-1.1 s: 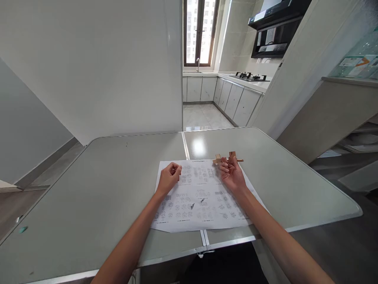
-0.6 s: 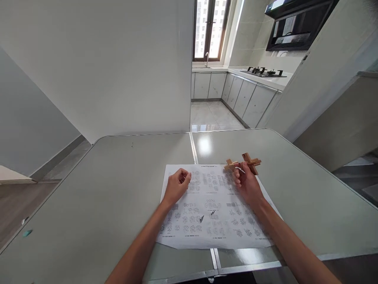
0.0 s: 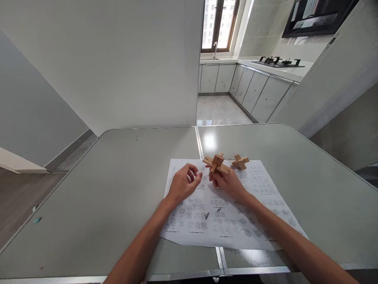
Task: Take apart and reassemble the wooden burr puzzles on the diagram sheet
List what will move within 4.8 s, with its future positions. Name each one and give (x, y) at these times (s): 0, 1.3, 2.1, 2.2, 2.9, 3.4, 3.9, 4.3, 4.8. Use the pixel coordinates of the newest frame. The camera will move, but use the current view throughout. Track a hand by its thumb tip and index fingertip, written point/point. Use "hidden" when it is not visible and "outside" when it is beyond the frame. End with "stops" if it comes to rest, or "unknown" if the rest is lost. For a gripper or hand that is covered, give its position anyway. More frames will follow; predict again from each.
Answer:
flat wooden puzzle slat with closed slot: (217, 165) (210, 173) (209, 173) (208, 173) (208, 171) (208, 171) (208, 170) (209, 165) (209, 166)
left hand: (202, 175)/(197, 175) (221, 190)/(214, 162) (221, 186)/(211, 162) (221, 186)/(211, 161) (220, 183)/(209, 160) (222, 187)/(209, 158) (219, 187)/(211, 157) (212, 168)/(209, 167) (213, 172)/(205, 171)
right hand: (211, 171)/(205, 170) (208, 181)/(214, 193) (217, 166)/(223, 182) (217, 166)/(223, 182) (216, 164)/(221, 179) (216, 165)/(218, 180) (214, 167)/(220, 183) stops

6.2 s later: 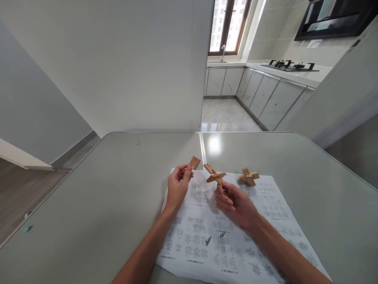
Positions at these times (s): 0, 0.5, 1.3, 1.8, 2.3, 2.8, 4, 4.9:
flat wooden puzzle slat with closed slot: (216, 177) (216, 178) (210, 186) (210, 186) (218, 188) (222, 188) (219, 199) (216, 193)
flat notched wooden puzzle slat: (193, 165) (189, 173) (183, 176) (178, 179) stops
flat notched wooden puzzle slat: (212, 173) (212, 174) (205, 180) (205, 179) (206, 180) (208, 181) (201, 179) (205, 184)
left hand: (192, 167)/(192, 170) (186, 172)/(187, 173) (203, 175)/(205, 173) (202, 176)/(204, 172) (203, 176)/(205, 174) (204, 177)/(205, 178) (193, 170)/(195, 172) (201, 188)/(201, 183)
right hand: (222, 183)/(223, 195) (221, 185)/(222, 197) (217, 190)/(219, 207) (216, 190)/(208, 181) (220, 187)/(215, 183) (224, 187)/(219, 182) (221, 194)/(216, 190) (219, 182)/(220, 181)

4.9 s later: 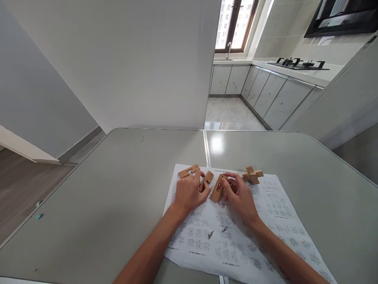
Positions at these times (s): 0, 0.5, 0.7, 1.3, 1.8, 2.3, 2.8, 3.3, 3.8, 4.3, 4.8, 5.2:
flat wooden puzzle slat with closed slot: (219, 189) (214, 186) (211, 184) (201, 176) (194, 178) (194, 178) (194, 178) (194, 178) hidden hidden hidden hidden
flat notched wooden puzzle slat: (188, 171) (188, 171) (188, 171) (192, 165) (187, 166) stops
flat notched wooden puzzle slat: (207, 180) (206, 184) (205, 183) (196, 170) (189, 173) stops
small pale wooden burr puzzle piece: (253, 175) (253, 175) (253, 175) (253, 175) (258, 173) (255, 172) (248, 169) (219, 183) (214, 180) stops
left hand: (203, 183)/(204, 179) (212, 185)/(209, 178) (212, 188)/(211, 175) (204, 179)/(195, 161) (213, 187)/(219, 181) (215, 191)/(222, 187) (215, 191)/(221, 189) (225, 189)/(220, 176) (223, 189)/(215, 172) (226, 193)/(217, 174) (217, 179)/(217, 181) (215, 178)/(217, 180)
right hand: (222, 178)/(222, 177) (219, 180)/(219, 179) (220, 180)/(218, 179) (221, 178)/(219, 179) (235, 171)/(239, 168) (239, 172)/(249, 170) (236, 172)/(242, 172) (232, 182)/(235, 194) (222, 180)/(224, 186) (223, 180)/(224, 186) (221, 186)/(219, 187) (222, 185)/(219, 180)

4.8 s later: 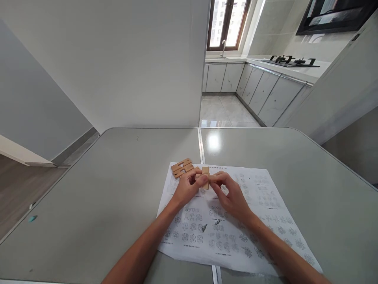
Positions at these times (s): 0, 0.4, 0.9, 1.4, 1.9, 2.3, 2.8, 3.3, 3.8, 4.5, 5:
small pale wooden burr puzzle piece: (206, 177) (205, 178) (208, 182) (213, 180) (210, 178) (212, 181) (211, 182) (214, 181) (215, 182) (208, 184) (200, 183)
small pale slotted wooden puzzle piece: hidden hidden hidden hidden (200, 171) (205, 170) (216, 175) (223, 185) (221, 186) (213, 185) (207, 185)
small pale notched wooden puzzle piece: hidden hidden hidden hidden hidden (207, 178) (206, 174) (208, 177) (209, 180) (203, 187) (195, 186)
left hand: (209, 176)/(210, 178) (207, 174)/(210, 177) (210, 179)/(210, 175) (204, 172)/(205, 172) (208, 174)/(204, 166) (215, 184)/(206, 167) (216, 189)/(208, 168) (214, 191)/(210, 171) (213, 191)/(213, 170) (214, 198)/(215, 172) (204, 196)/(214, 184)
right hand: (213, 181)/(211, 182) (213, 181)/(211, 176) (204, 192)/(207, 170) (208, 189)/(214, 170) (206, 185)/(210, 169) (218, 173)/(216, 167) (224, 169)/(222, 180) (227, 169)/(229, 182) (221, 171)/(219, 175) (216, 176)/(214, 177) (216, 177)/(214, 180)

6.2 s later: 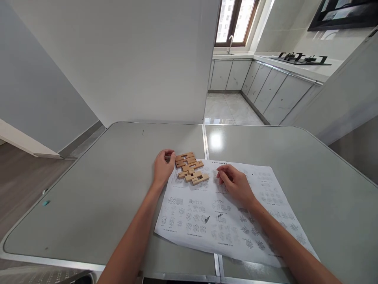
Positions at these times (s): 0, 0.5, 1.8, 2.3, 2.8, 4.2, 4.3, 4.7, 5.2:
flat notched wooden puzzle slat: (186, 161) (186, 161) (186, 161) (186, 161) (186, 161) (189, 160) (189, 159) (190, 159) (193, 158)
left hand: (174, 153)/(174, 152) (174, 153)/(175, 153) (174, 157)/(175, 157) (174, 156)/(175, 157) (175, 155)/(176, 157) (188, 165)/(184, 163) (189, 165)/(184, 163) (192, 166)/(185, 161) (195, 167)/(187, 160)

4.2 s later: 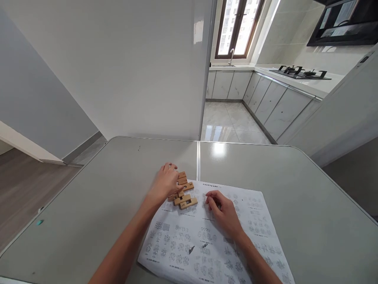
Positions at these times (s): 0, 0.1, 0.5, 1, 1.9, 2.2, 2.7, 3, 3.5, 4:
flat wooden puzzle slat with closed slot: (187, 187) (187, 186) (188, 186) (190, 186) (197, 186) (211, 197) (223, 225) stops
flat notched wooden puzzle slat: (181, 174) (182, 173) (182, 174) (186, 174) (194, 172) (207, 181) (221, 205) (218, 206) (212, 201) (212, 200)
flat notched wooden puzzle slat: (182, 181) (183, 180) (183, 180) (186, 180) (194, 178) (208, 188) (221, 214) (217, 216) (213, 213) (213, 213)
small pale wooden burr puzzle piece: (182, 199) (182, 199) (182, 199) (182, 199) (182, 199) (182, 199) (182, 199) (182, 199) (174, 196) (174, 193)
left hand: (181, 186)/(177, 184) (182, 186)/(177, 185) (185, 189)/(178, 183) (188, 189)/(180, 182) (194, 188)/(188, 180) (208, 200)/(201, 190) (224, 228)/(217, 213) (218, 224)/(215, 210) (203, 206)/(207, 196) (202, 203)/(204, 197)
right hand: (209, 196)/(207, 199) (209, 197)/(207, 199) (209, 197)/(206, 200) (209, 197)/(206, 199) (209, 195)/(207, 197) (222, 185)/(215, 186) (229, 188)/(224, 193) (227, 192)/(224, 197) (224, 196)/(222, 199) (224, 197)/(222, 200)

